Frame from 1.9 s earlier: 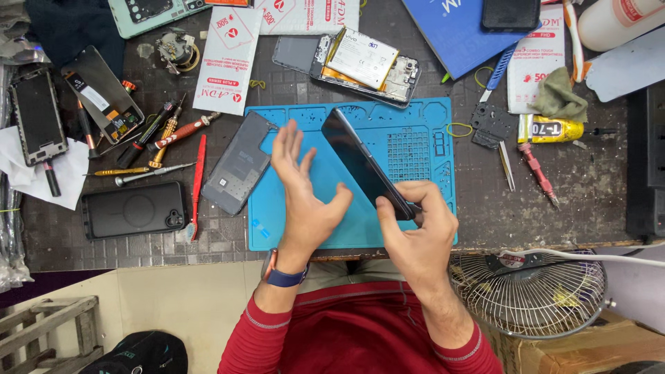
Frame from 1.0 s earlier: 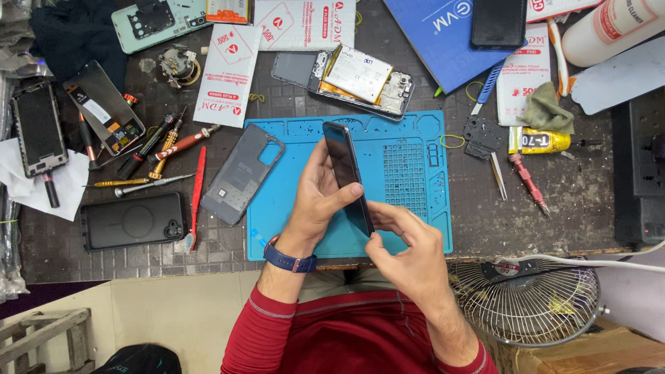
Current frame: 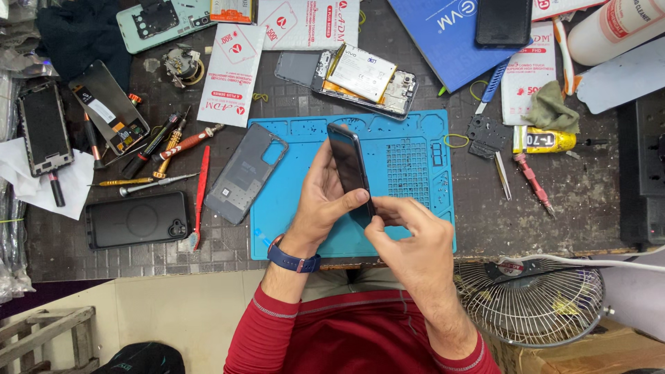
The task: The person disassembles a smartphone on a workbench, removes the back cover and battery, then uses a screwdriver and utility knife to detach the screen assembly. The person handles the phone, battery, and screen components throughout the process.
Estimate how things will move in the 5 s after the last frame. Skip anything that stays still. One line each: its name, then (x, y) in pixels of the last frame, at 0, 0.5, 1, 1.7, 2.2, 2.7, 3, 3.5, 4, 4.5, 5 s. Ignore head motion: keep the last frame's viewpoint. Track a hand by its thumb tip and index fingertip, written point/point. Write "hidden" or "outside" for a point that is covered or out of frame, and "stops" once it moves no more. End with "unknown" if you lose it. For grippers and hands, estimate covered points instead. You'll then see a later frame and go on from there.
left hand: (367, 196)/(348, 129) (369, 197)/(347, 131) (367, 202)/(347, 132) (365, 203)/(352, 138) (372, 208)/(350, 137) (375, 212)/(349, 135) (375, 212)/(347, 133) (377, 223)/(344, 130) (380, 217)/(342, 128) (375, 222)/(345, 130) (376, 222)/(345, 131)
right hand: (376, 218)/(378, 199) (376, 214)/(378, 198) (374, 207)/(376, 192) (365, 210)/(372, 196) (372, 203)/(372, 176) (374, 201)/(372, 178) (374, 200)/(373, 175) (374, 205)/(372, 179) (377, 198)/(378, 176) (377, 198)/(379, 181) (381, 196)/(385, 188)

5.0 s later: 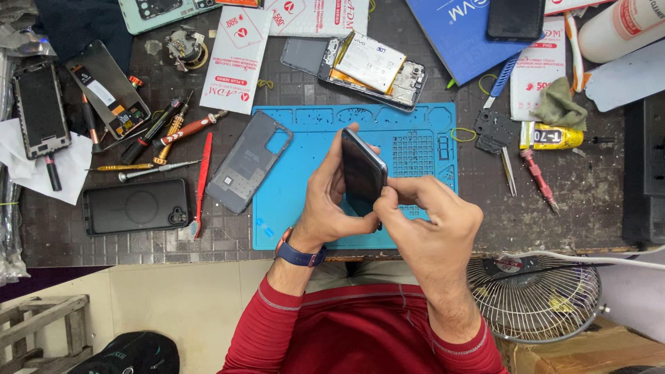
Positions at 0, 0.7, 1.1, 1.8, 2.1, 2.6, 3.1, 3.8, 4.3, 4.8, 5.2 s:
black smartphone body: (364, 175) (363, 184) (378, 201) (379, 198) (391, 206) (398, 211) (391, 209) (338, 169) (346, 174) (340, 175) (339, 173)
left hand: (381, 217)/(352, 124) (383, 215)/(354, 132) (380, 226)/(385, 162) (390, 218)/(380, 146) (387, 218)/(400, 164) (388, 221)/(417, 182) (394, 220)/(402, 188) (343, 185)/(331, 120) (330, 171)/(341, 124) (285, 158)/(335, 126) (286, 158)/(327, 126)
right hand: (388, 191)/(393, 184) (389, 197)/(394, 182) (411, 202)/(411, 194) (412, 230)/(410, 199) (425, 239)/(422, 211) (430, 230)/(430, 208) (429, 218)/(418, 192) (372, 216)/(394, 172) (353, 234)/(382, 178) (351, 230)/(382, 175) (355, 224)/(382, 177)

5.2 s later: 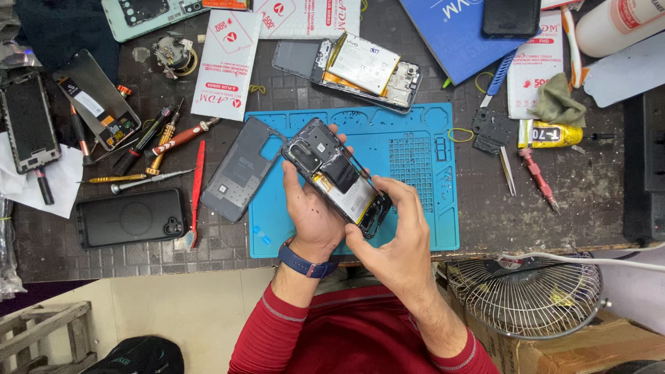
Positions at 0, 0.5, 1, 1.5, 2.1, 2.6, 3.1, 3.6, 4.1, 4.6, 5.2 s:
black phone midframe: (339, 170) (337, 170) (335, 170) (322, 159) (319, 158) (320, 158) (319, 158) (319, 156) (320, 156) (323, 157) (333, 168)
left hand: (281, 162)/(323, 128) (277, 163)/(325, 128) (285, 159)/(334, 132) (288, 163)/(339, 138) (290, 163)/(342, 138) (289, 162)/(340, 138) (287, 165)/(342, 139) (289, 165)/(343, 140) (283, 164)/(338, 136) (291, 165)/(342, 139) (289, 161)/(340, 133)
right hand: (353, 227)/(379, 181) (347, 228)/(373, 186) (361, 196)/(359, 182) (332, 180)/(325, 172) (335, 180)/(326, 171) (334, 175)/(327, 171) (337, 178)/(325, 171) (339, 173)/(326, 173) (337, 176)/(324, 174) (340, 173)/(327, 172) (344, 163)/(343, 155)

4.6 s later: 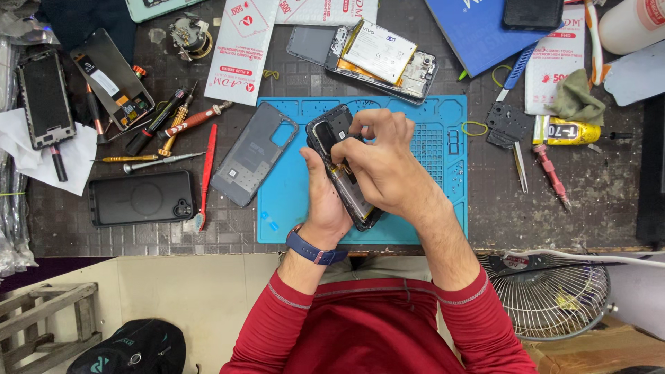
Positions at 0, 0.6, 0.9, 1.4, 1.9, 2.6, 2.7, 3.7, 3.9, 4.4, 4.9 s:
black smartphone body: (339, 167) (342, 166) (343, 163) (344, 171) (347, 168) (348, 169) (347, 170) (365, 183) (364, 189) (353, 187) (352, 188)
black phone midframe: (334, 145) (344, 157) (347, 157) (354, 162) (376, 142) (409, 150) (440, 148) (499, 151) stops
white Oppo battery with yellow edges: (352, 191) (354, 191) (358, 185) (352, 186) (355, 177) (357, 179) (356, 179) (367, 196) (364, 203) (353, 201) (352, 201)
left hand: (302, 152)/(353, 129) (299, 148)/(352, 122) (300, 146)/(347, 120) (310, 149)/(344, 118) (298, 150)/(344, 128) (306, 152)/(344, 125) (306, 149)/(347, 120) (327, 142)/(392, 137) (358, 164)/(389, 154) (343, 157)/(375, 159) (347, 157)/(378, 157)
right hand: (351, 162)/(338, 160) (355, 151)/(355, 144) (346, 195)/(369, 149) (359, 200)/(382, 151) (399, 169)/(407, 163) (453, 169)/(442, 165) (478, 172)/(468, 168) (525, 189)/(549, 185) (464, 188)/(485, 175) (375, 170)/(374, 164) (371, 170)/(374, 165)

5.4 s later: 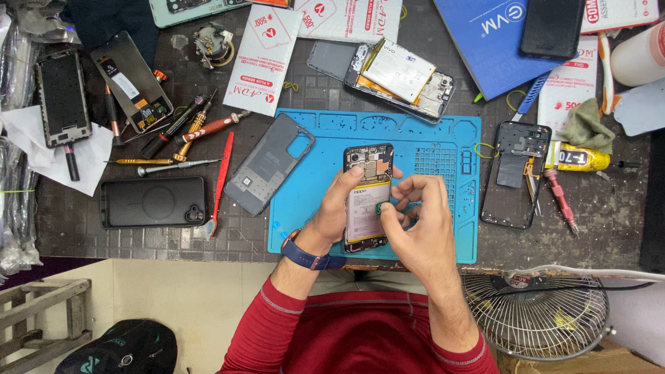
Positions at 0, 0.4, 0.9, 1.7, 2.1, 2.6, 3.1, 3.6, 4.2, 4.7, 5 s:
white Oppo battery with yellow edges: (367, 212) (367, 212) (365, 211) (364, 212) (366, 214) (367, 214) (382, 212) (397, 216) (415, 215) (414, 216) (432, 206)
left hand: (358, 165)/(395, 171) (359, 169)/(395, 172) (355, 170)/(388, 166) (356, 169)/(387, 166) (357, 168)/(391, 160) (358, 167)/(393, 164) (358, 164)/(392, 157) (347, 161)/(389, 159) (336, 155)/(391, 158) (332, 153)/(390, 155) (325, 152)/(387, 153)
right hand: (386, 205)/(403, 188) (372, 215)/(398, 189) (378, 215)/(397, 203) (379, 214)/(392, 213) (388, 210)/(391, 209) (397, 209)/(395, 209) (418, 213)/(412, 225) (432, 214)/(431, 230) (449, 213)/(445, 229) (449, 214)/(445, 229) (468, 205)/(457, 213)

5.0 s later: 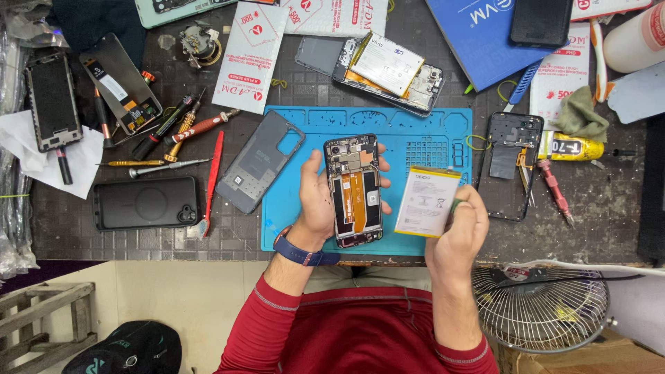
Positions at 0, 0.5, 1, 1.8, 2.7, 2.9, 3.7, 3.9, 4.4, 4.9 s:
black smartphone body: (354, 190) (358, 189) (365, 194) (407, 176) (374, 186) (369, 195) (370, 201) (371, 207) (370, 203) (375, 201)
white Oppo battery with yellow edges: (426, 202) (529, 175) (514, 172) stops
left hand: (315, 149)/(379, 149) (324, 150)/(378, 142) (332, 162)/(380, 143) (370, 171)/(377, 149) (367, 182)/(382, 147) (347, 181)/(383, 150) (348, 182)/(388, 158) (355, 187)/(388, 168) (353, 192)/(385, 159) (363, 211)/(383, 153)
right hand: (461, 199)/(450, 208) (568, 188)/(558, 193) (551, 184)/(566, 187) (431, 176)/(430, 161) (375, 202)/(382, 180) (384, 188)/(389, 176) (373, 184)/(378, 176) (375, 186)/(382, 179) (375, 185)/(381, 180) (379, 182)/(383, 176)

